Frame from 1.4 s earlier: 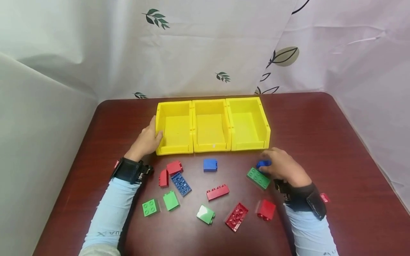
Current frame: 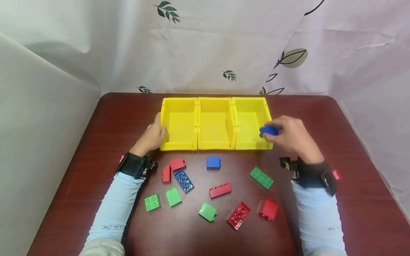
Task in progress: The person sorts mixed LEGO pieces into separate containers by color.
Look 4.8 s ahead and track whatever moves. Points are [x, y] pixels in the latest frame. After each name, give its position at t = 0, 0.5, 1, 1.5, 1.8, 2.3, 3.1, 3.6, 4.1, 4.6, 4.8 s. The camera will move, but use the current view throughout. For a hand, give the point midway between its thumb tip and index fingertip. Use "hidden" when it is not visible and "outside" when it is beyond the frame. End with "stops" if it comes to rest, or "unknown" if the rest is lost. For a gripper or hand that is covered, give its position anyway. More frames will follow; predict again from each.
small blue brick: [269, 131] [247, 103] [242, 109] [242, 115] stops
right hand: [268, 131] [246, 102] [241, 107] [241, 113] [241, 114] [240, 113] [230, 114] [211, 158] [211, 167] [211, 168] [212, 164]

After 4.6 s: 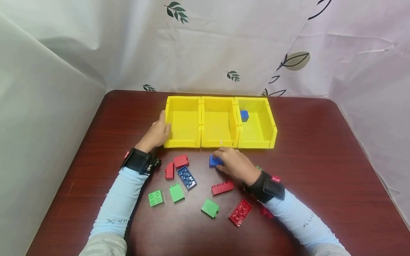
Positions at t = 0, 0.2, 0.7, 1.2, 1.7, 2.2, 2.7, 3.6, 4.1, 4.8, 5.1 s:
small blue brick: [215, 161] [215, 159] [239, 120] [256, 107] [247, 108] stops
right hand: [215, 166] [216, 162] [242, 122] [259, 107] [250, 109] [247, 110] [248, 106] [201, 148] [184, 183] [187, 184] [188, 182]

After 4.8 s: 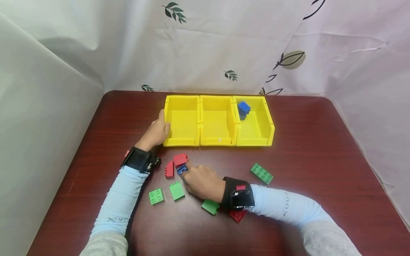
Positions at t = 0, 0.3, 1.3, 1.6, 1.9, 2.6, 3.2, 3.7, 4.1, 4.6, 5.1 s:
flat dark blue brick: [184, 173] [186, 173] [250, 111] [251, 117] [246, 121] [245, 124] [245, 124] [246, 128] stops
right hand: [187, 182] [188, 180] [252, 117] [252, 123] [247, 129] [246, 132] [247, 129] [253, 126] [253, 152] [259, 175] [259, 174]

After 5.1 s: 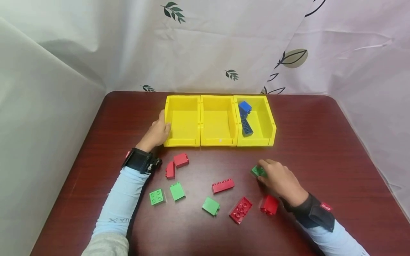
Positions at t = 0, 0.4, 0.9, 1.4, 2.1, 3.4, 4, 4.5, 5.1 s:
flat dark green brick: [259, 172] [259, 173] [256, 153] [235, 113] [209, 106] [212, 118] stops
right hand: [261, 175] [261, 177] [258, 158] [236, 115] [212, 107] [213, 108] [229, 157] [211, 210] [210, 219]

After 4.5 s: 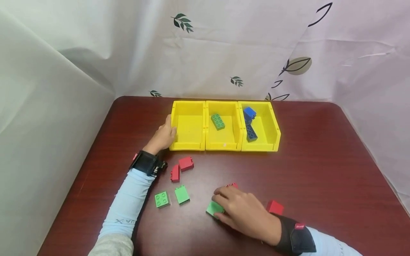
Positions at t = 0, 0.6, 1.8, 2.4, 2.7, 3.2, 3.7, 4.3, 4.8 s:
light green square brick: [214, 208] [214, 207] [228, 124] [217, 106] [215, 111] stops
right hand: [214, 211] [212, 220] [226, 125] [217, 106] [215, 111] [216, 113] [214, 111] [218, 126] [226, 167]

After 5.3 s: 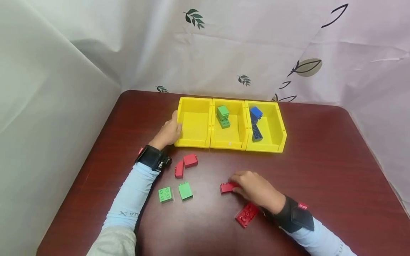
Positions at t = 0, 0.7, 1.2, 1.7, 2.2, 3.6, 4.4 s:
long narrow red brick: [229, 187] [228, 187] [224, 156] [197, 127] [190, 127] [191, 130] [192, 131]
right hand: [233, 190] [234, 191] [227, 162] [199, 128] [194, 128] [192, 133] [226, 194]

